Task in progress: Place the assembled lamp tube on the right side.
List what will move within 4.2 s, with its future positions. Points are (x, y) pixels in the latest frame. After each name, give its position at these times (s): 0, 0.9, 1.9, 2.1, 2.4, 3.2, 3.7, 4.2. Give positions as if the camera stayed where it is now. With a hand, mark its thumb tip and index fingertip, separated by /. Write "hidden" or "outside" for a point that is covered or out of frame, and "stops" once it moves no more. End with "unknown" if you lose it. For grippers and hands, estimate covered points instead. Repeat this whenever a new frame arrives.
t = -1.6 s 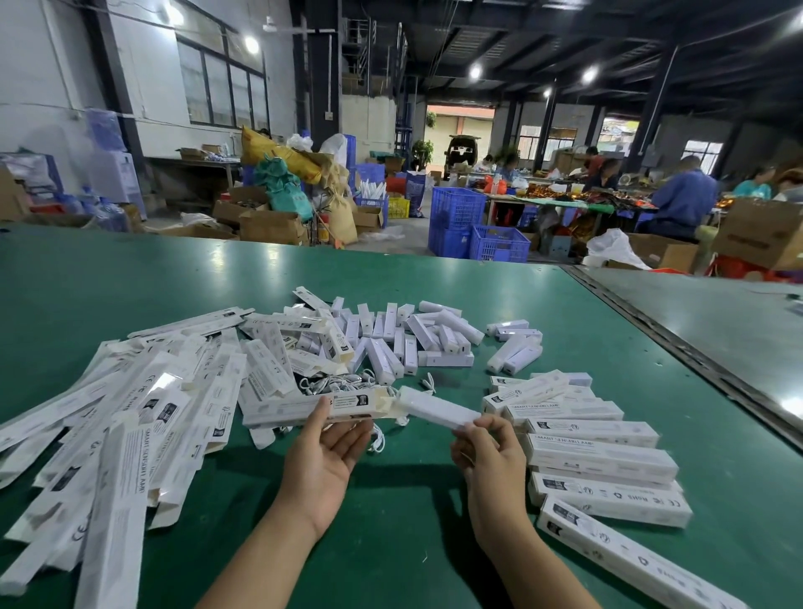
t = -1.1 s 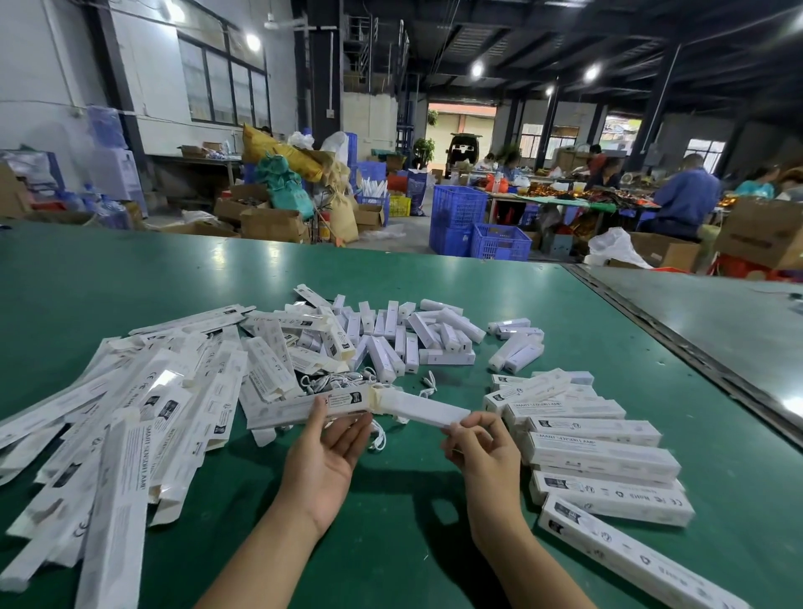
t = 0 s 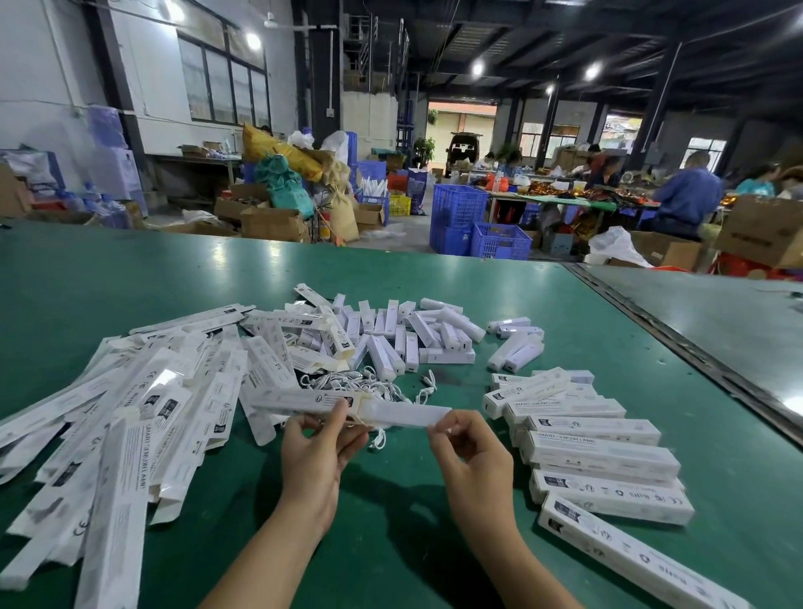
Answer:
long white printed carton: (307, 402) (330, 407) (362, 405) (358, 402) (361, 398) (304, 410) (347, 397) (359, 405)
white lamp tube: (404, 414) (384, 426) hidden hidden hidden hidden hidden hidden
coiled white cable: hidden hidden hidden hidden hidden (399, 412) (425, 436) (432, 456)
left hand: (340, 402)/(327, 415) (356, 407)/(348, 420) (388, 419)/(358, 388) (384, 416)/(352, 388) (384, 416)/(371, 385) (372, 412)/(325, 400) (375, 415)/(357, 390) (389, 431)/(383, 404)
right hand: (431, 436)/(435, 436) (409, 436)/(414, 425) (386, 460)/(373, 455) (385, 457)/(385, 463) (380, 456)/(383, 463) (393, 427)/(399, 400) (414, 443)/(423, 445) (424, 473)/(431, 433)

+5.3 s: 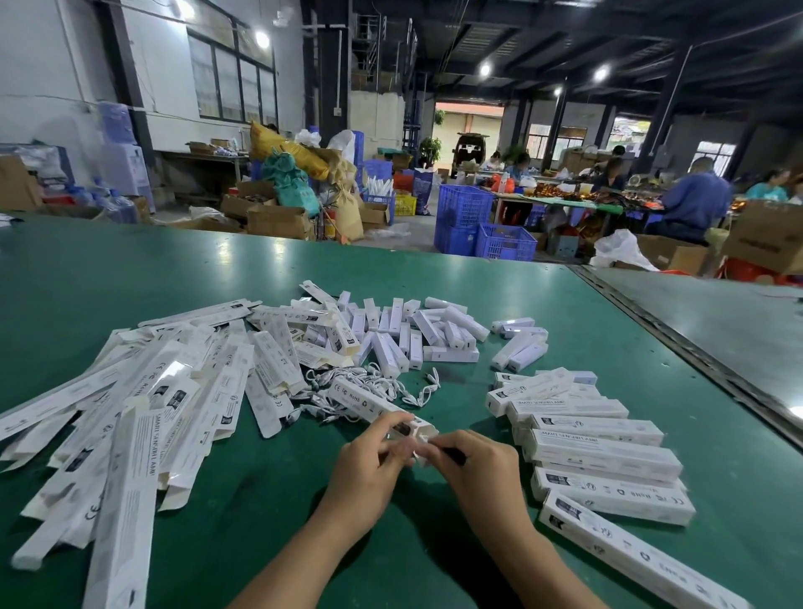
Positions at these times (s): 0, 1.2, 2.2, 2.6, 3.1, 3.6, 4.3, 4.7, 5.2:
long white printed carton: (376, 409) (394, 419) (396, 404) (398, 403) (402, 403) (412, 404) (515, 388) (577, 460) (573, 459)
left hand: (417, 435)/(419, 419) (428, 450)/(433, 436) (401, 425)/(413, 404) (407, 430)/(416, 410) (413, 432)/(422, 415) (423, 439)/(432, 425) (423, 437)/(423, 393) (416, 445)/(418, 402) (414, 449)/(411, 407)
right hand: (415, 453)/(427, 450) (427, 454)/(434, 451) (413, 454)/(413, 427) (423, 444)/(427, 424) (429, 438)/(427, 435) (424, 441)/(439, 422) (457, 415)/(452, 421) (503, 433)/(490, 432) (501, 451)/(501, 457)

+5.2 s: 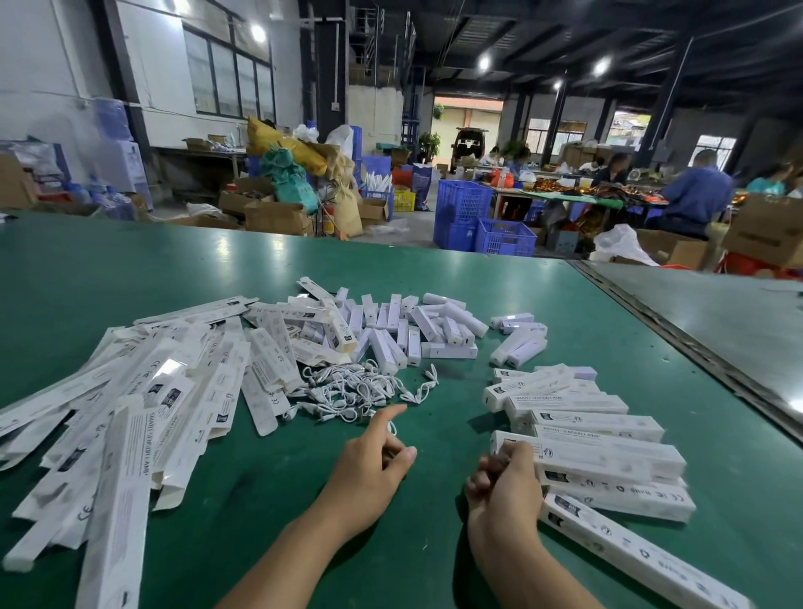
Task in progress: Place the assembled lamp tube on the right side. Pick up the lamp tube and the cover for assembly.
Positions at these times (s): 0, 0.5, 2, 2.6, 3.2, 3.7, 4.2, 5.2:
long white printed carton: (572, 457) (622, 503) stops
long white printed carton: (258, 398) (258, 398) (270, 386) (309, 354) (452, 398) (420, 398) (370, 432) (421, 400)
left hand: (412, 446)/(409, 403) (411, 445)/(408, 403) (264, 423)/(264, 399) (325, 402)/(299, 355) (425, 464)/(431, 451) (407, 405)/(388, 398) (373, 398)/(373, 385) (433, 454)/(404, 379)
right hand: (500, 448)/(499, 454) (515, 432)/(495, 435) (454, 431)/(444, 441) (443, 433)/(436, 448) (438, 424)/(413, 427) (434, 415)/(408, 456) (387, 457)/(382, 449) (428, 433)/(441, 432)

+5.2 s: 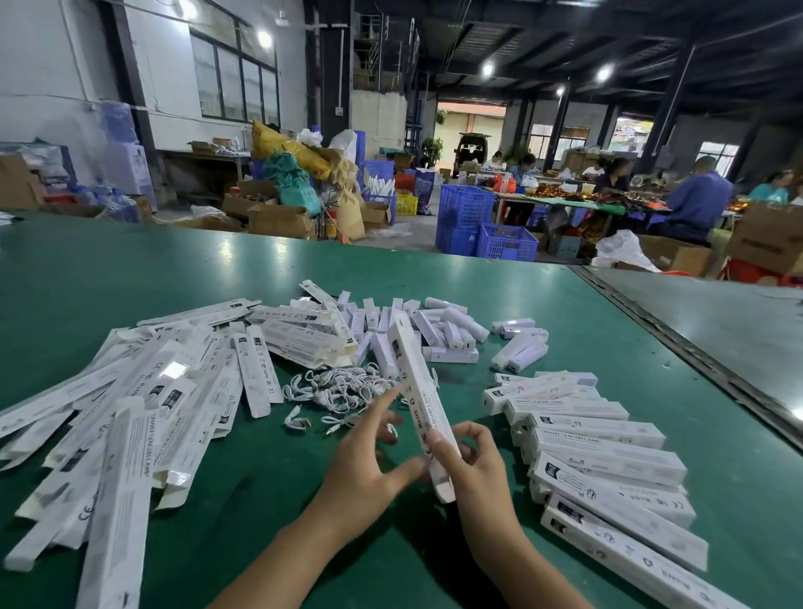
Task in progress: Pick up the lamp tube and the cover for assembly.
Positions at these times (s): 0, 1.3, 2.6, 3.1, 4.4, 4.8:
long white printed carton: (422, 404) (396, 388) (401, 391) (416, 411) (299, 393) (301, 387)
left hand: (434, 458)/(405, 383) (415, 439)/(407, 395) (427, 457)/(420, 408) (372, 416)/(395, 408) (325, 386)/(332, 399) (329, 380)/(334, 392)
right hand: (428, 437)/(442, 437) (427, 471)/(416, 440) (427, 451)/(429, 443) (429, 461)/(436, 403) (394, 380)/(399, 372) (376, 373)/(382, 366)

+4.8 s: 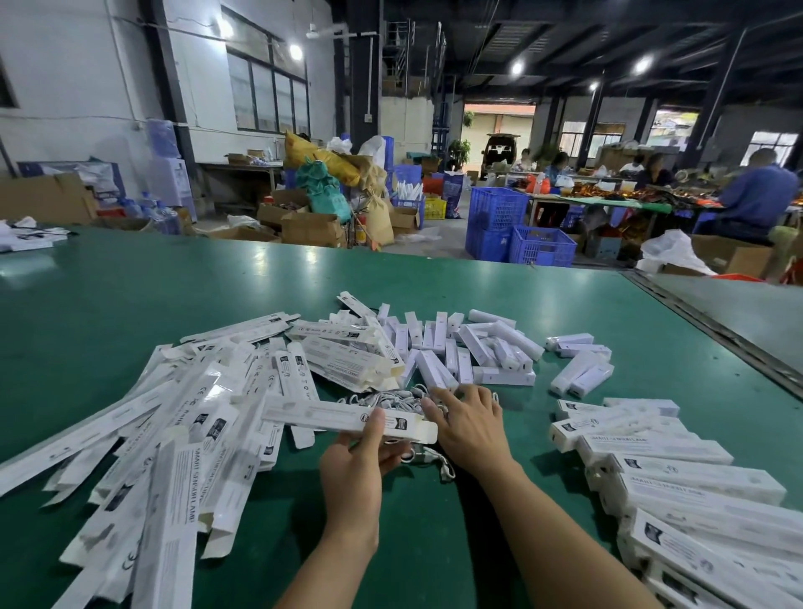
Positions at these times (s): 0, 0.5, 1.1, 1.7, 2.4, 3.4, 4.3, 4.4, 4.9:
long white printed carton: (349, 418) (350, 418) (333, 418) (364, 413) (390, 416) (352, 419) (353, 420) (353, 420) (373, 414)
white lamp tube: (432, 373) (458, 391) (451, 450) (446, 451) hidden hidden hidden hidden hidden
coiled white cable: (438, 463) (438, 463) (438, 463) (438, 463) hidden (458, 487) (453, 484) (450, 485) (452, 465)
left hand: (379, 411)/(384, 423) (380, 412)/(383, 431) (371, 411)/(383, 423) (402, 421)/(407, 431) (419, 427)/(430, 443) (379, 417)/(388, 436) (379, 417)/(390, 435) (381, 417)/(391, 436) (408, 424)/(415, 436)
right hand: (426, 399)/(430, 389) (482, 402)/(478, 400) (484, 474)/(482, 470) (468, 465)/(470, 474) (445, 529)/(411, 475) (465, 498)/(444, 468) (440, 495)/(435, 488) (445, 496)/(436, 488) (456, 479)/(468, 434)

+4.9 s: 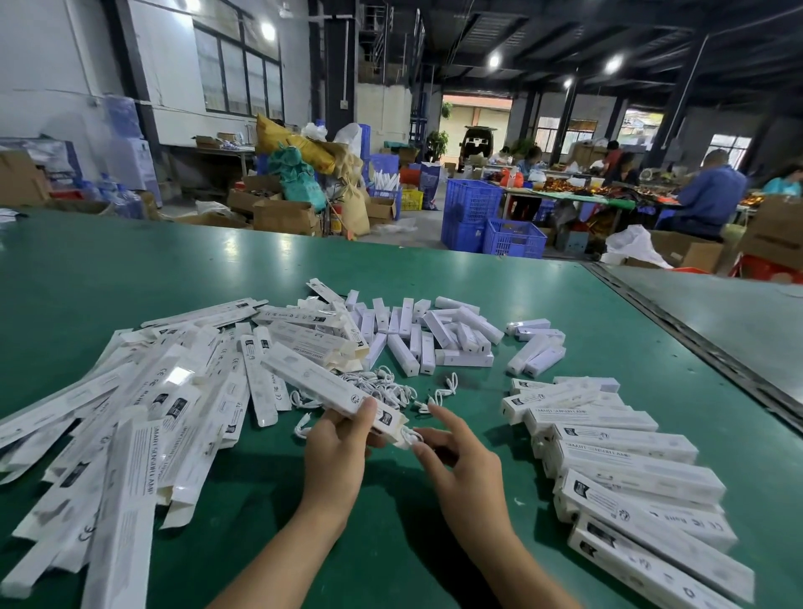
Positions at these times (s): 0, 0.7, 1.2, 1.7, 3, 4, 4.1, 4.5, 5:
long white printed carton: (334, 390) (348, 393) (380, 402) (401, 397) (394, 401) (419, 383) (424, 383) (480, 383) (584, 414)
left hand: (368, 399)/(374, 411) (379, 403)/(388, 417) (398, 413)/(411, 432) (426, 440)/(416, 392) (402, 426)/(415, 419) (412, 429)/(424, 419) (405, 425)/(417, 412) (419, 431)/(406, 380) (317, 410)/(275, 386)
right hand: (412, 448)/(423, 407) (413, 453)/(427, 412) (415, 456)/(413, 434) (429, 439)/(433, 445) (414, 445)/(423, 421) (408, 438)/(434, 432) (408, 439)/(417, 430) (443, 421)/(447, 404) (508, 414)/(512, 409)

